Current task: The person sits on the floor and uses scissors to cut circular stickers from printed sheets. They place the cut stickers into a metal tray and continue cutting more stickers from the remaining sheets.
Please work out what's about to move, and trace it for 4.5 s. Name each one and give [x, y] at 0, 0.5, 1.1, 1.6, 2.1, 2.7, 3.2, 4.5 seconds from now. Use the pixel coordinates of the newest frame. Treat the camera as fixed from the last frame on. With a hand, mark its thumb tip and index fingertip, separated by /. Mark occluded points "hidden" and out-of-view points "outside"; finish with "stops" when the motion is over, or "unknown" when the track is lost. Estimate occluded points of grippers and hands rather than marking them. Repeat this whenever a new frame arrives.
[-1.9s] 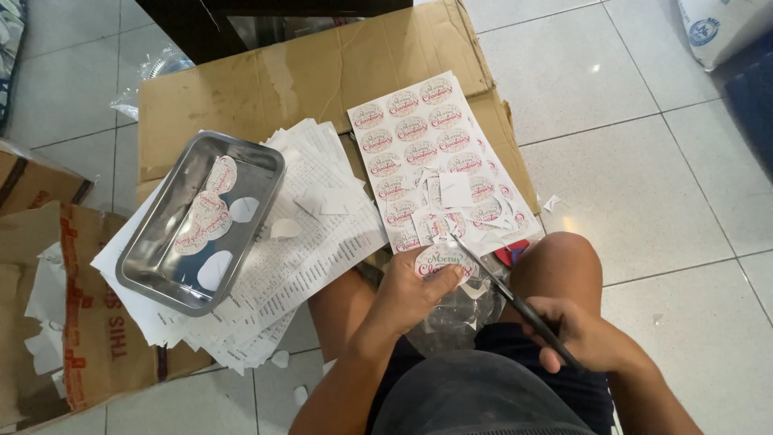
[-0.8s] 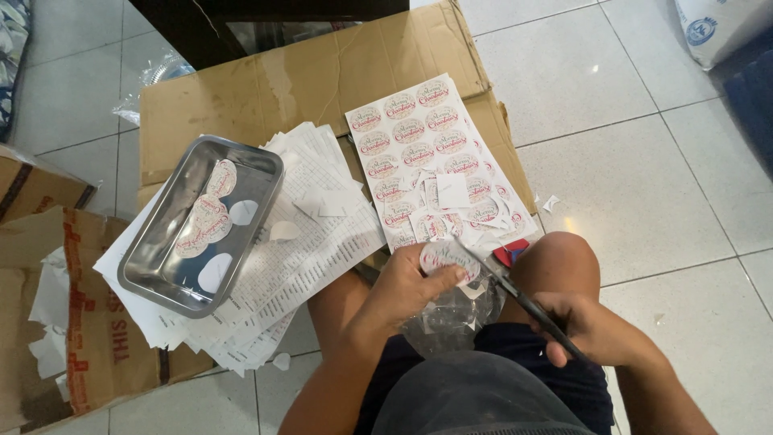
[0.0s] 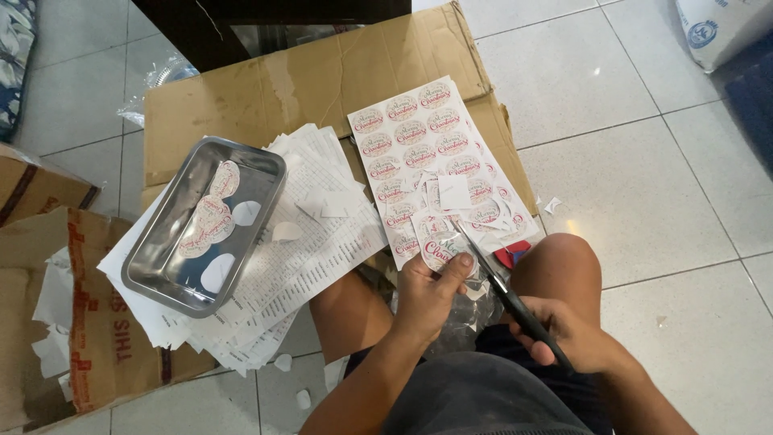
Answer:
black-handled scissors: [508, 295] [506, 293] [504, 294] [506, 279] [506, 283] [520, 281] [539, 271] [570, 277]
oval Merry Christmas sticker: [442, 253] [442, 253] [440, 257] [407, 247] [213, 219] stops
left hand: [469, 256]/[468, 273] [465, 257]/[450, 294] [457, 261]/[445, 281] [424, 250]/[427, 263] [345, 217]/[342, 211] [445, 204]/[430, 181] [434, 188]/[426, 174] [448, 197]/[432, 166]
right hand: [544, 352]/[520, 335] [547, 352]/[526, 335] [540, 348]/[534, 338] [526, 311]/[541, 322] [527, 305]/[534, 317] [553, 305]/[542, 324] [574, 295]/[553, 314] [594, 300]/[571, 321]

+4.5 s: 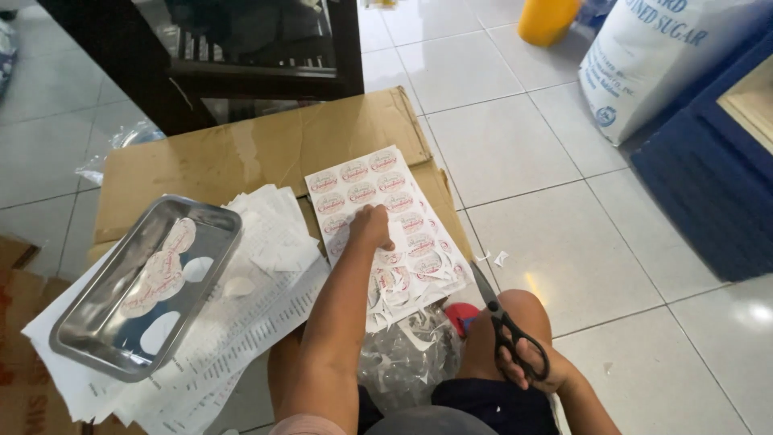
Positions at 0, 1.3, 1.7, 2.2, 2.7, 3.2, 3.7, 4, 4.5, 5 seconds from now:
black-handled scissors: [501, 319] [445, 336] [436, 337] [433, 337] [435, 336] [439, 336] [446, 337] [450, 339] stops
Merry Christmas sticker piece: [386, 233] [348, 268] [364, 265] [375, 276] [376, 287] [386, 294] [389, 297] [389, 297] [381, 297] [386, 302]
left hand: [395, 248]/[380, 221] [359, 285]/[349, 275] [370, 276]/[376, 283] [398, 286]/[391, 292] [407, 291]/[412, 302] [413, 296]/[417, 300] [416, 302]/[413, 302] [415, 304]/[411, 303] [402, 294]/[385, 338] [409, 301]/[415, 309]
right hand: [522, 339]/[507, 362] [455, 377]/[449, 382] [447, 395]/[444, 385] [445, 393]/[438, 384] [449, 396]/[433, 380] [456, 398]/[440, 384] [469, 400]/[454, 381] [475, 401]/[460, 380] [475, 403]/[460, 384] [478, 407]/[464, 386]

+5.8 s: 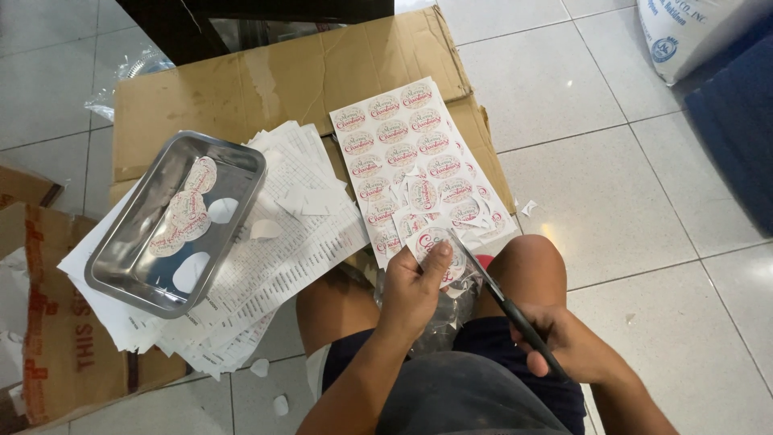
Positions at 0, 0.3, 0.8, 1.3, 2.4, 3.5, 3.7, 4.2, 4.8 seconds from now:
left hand: [446, 246]/[426, 282] [453, 251]/[437, 287] [462, 256]/[434, 287] [464, 263]/[426, 287] [461, 258]/[460, 268] [462, 276]/[467, 269] [463, 270]/[458, 272] [464, 259]/[462, 255] [460, 265]/[461, 243]
right hand: [542, 364]/[523, 344] [537, 364]/[513, 343] [542, 366]/[518, 342] [545, 363]/[522, 342] [529, 355]/[505, 335] [551, 362]/[526, 343] [544, 360]/[520, 340] [533, 361]/[509, 338] [541, 362]/[518, 341]

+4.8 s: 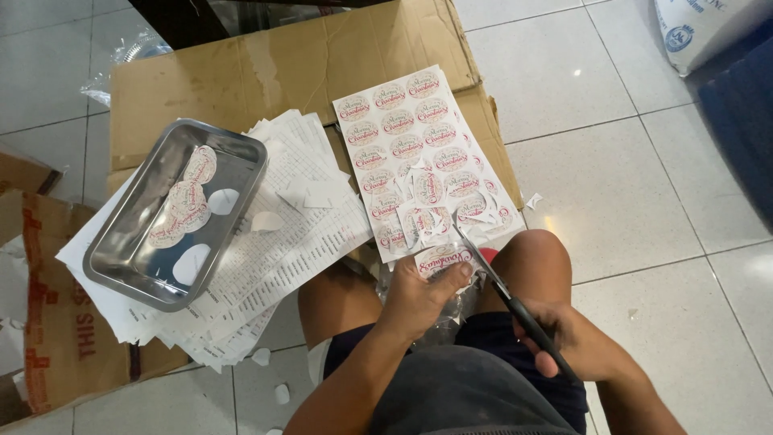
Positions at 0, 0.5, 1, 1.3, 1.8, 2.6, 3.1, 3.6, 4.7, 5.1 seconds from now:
left hand: [468, 264]/[469, 241] [466, 270]/[466, 251] [463, 275]/[464, 266] [455, 258]/[450, 253] [462, 251]/[464, 263] [453, 258]/[427, 285] [453, 263]/[444, 286] [453, 261]/[428, 239] [454, 261]/[435, 277] [452, 264]/[443, 264]
right hand: [550, 365]/[525, 340] [553, 365]/[527, 342] [553, 363]/[534, 343] [515, 337]/[519, 334] [541, 357]/[518, 338] [536, 362]/[516, 340] [546, 368]/[522, 347] [538, 362]/[527, 346] stops

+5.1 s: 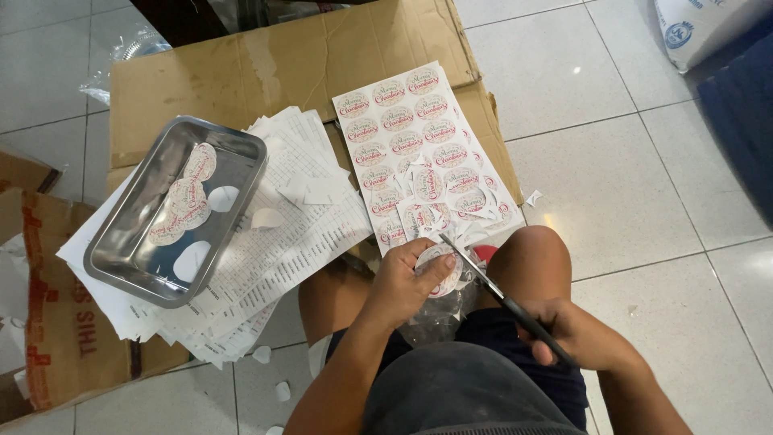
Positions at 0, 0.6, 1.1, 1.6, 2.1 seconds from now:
black-handled scissors: [504, 300] [506, 289] [508, 286] [514, 279] [504, 292]
Merry Christmas sticker piece: [438, 269] [409, 235] [367, 208] [208, 191] [216, 202]
left hand: [453, 258]/[443, 258] [399, 232]/[382, 261] [360, 217]/[361, 221] [249, 195]/[247, 198] [370, 232]/[356, 215]
right hand: [541, 353]/[536, 344] [522, 322]/[534, 331] [527, 316]/[532, 325] [541, 310]/[535, 313] [532, 325]/[523, 327]

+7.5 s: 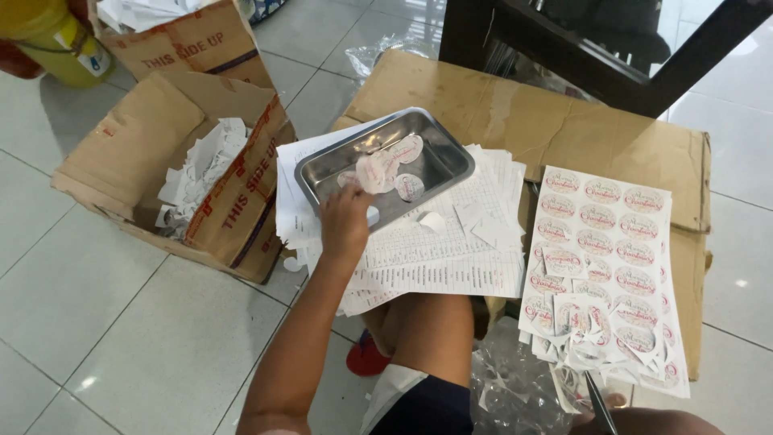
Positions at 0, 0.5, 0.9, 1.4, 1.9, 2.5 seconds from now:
square-cut Merry Christmas sticker: [563, 262] [563, 262] [563, 262] [556, 263] [679, 355] outside
left hand: [360, 214]/[371, 202] [442, 249]/[448, 243] [521, 274]/[525, 259] [551, 276]/[542, 243] [657, 339]/[631, 328] outside/[680, 427]

